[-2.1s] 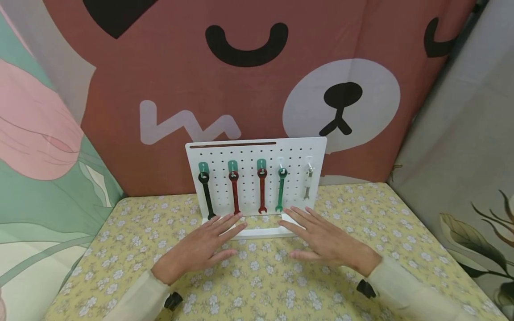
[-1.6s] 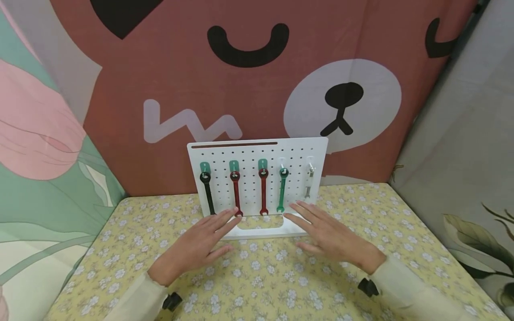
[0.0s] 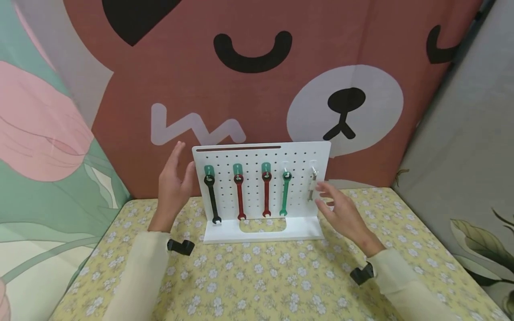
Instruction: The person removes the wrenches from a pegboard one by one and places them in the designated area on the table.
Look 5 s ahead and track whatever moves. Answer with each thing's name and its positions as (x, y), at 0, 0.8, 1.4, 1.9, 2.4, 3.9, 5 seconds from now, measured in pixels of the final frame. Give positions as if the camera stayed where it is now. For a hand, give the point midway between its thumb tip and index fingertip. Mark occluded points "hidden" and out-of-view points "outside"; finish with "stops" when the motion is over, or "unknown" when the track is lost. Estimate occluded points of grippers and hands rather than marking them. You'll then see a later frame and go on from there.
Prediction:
small silver wrench: (312, 188) (309, 189) (312, 192) (315, 196) (318, 197) (333, 200) (330, 220)
left hand: (191, 153) (202, 147) stops
right hand: (319, 191) (315, 187) (315, 190) (317, 192) (321, 189) (336, 195) (332, 214)

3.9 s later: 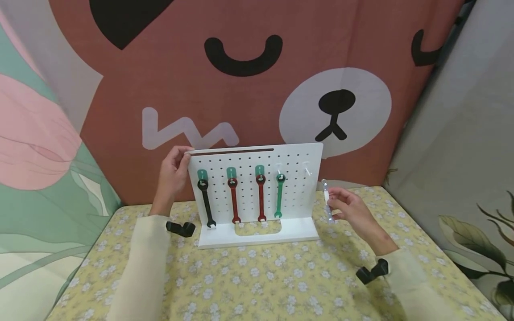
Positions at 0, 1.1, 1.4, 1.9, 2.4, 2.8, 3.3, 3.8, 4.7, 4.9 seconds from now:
small silver wrench: (327, 201) (324, 220) (324, 223) (324, 227) stops
right hand: (329, 195) (326, 214) (325, 218) (325, 222) (324, 224) (322, 217) (308, 209) (290, 205) (282, 204) (282, 206)

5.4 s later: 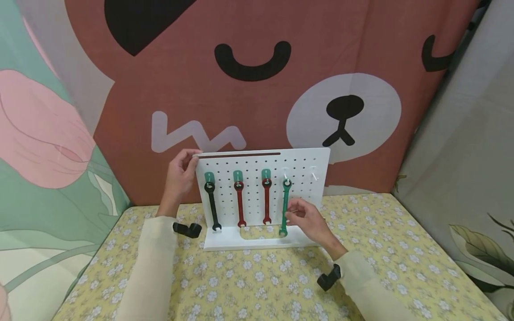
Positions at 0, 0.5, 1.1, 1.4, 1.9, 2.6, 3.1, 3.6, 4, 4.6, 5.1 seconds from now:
green wrench: (285, 208) (288, 211) (289, 212) (289, 211) (290, 209) (305, 211) (327, 210) (336, 214) (340, 220) (343, 230) (340, 234)
right hand: (287, 212) (290, 205) (291, 206) (291, 205) (291, 202) (307, 204) (330, 202) (339, 206) (342, 212) (342, 222) (341, 227)

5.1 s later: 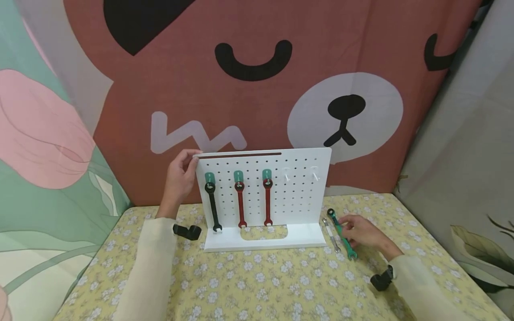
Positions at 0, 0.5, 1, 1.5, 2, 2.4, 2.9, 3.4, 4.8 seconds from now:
right hand: (342, 227) (340, 229) (340, 232) (339, 229) (322, 218) (302, 213) (280, 205) (271, 204) (268, 205)

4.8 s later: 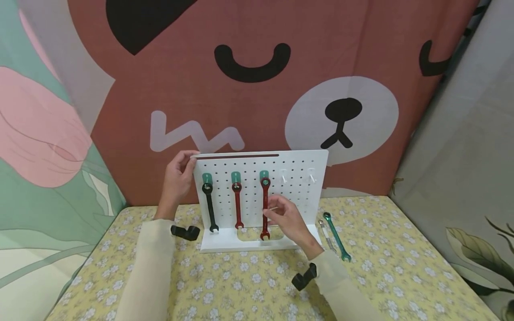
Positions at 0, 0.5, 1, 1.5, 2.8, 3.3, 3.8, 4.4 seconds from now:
red wrench: (265, 209) (266, 210) (273, 216) (292, 226) (341, 235) (348, 232) stops
right hand: (265, 206) (266, 207) (273, 215) (291, 224) (340, 228) (347, 226) stops

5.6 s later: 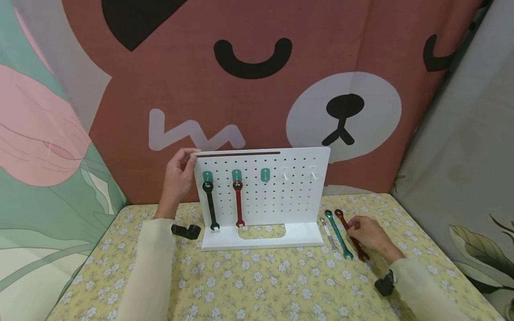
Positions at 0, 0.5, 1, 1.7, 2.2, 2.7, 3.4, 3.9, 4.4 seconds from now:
right hand: (350, 230) (349, 226) (334, 218) (299, 220) (275, 218) (259, 213) (241, 211) (238, 215) (239, 219)

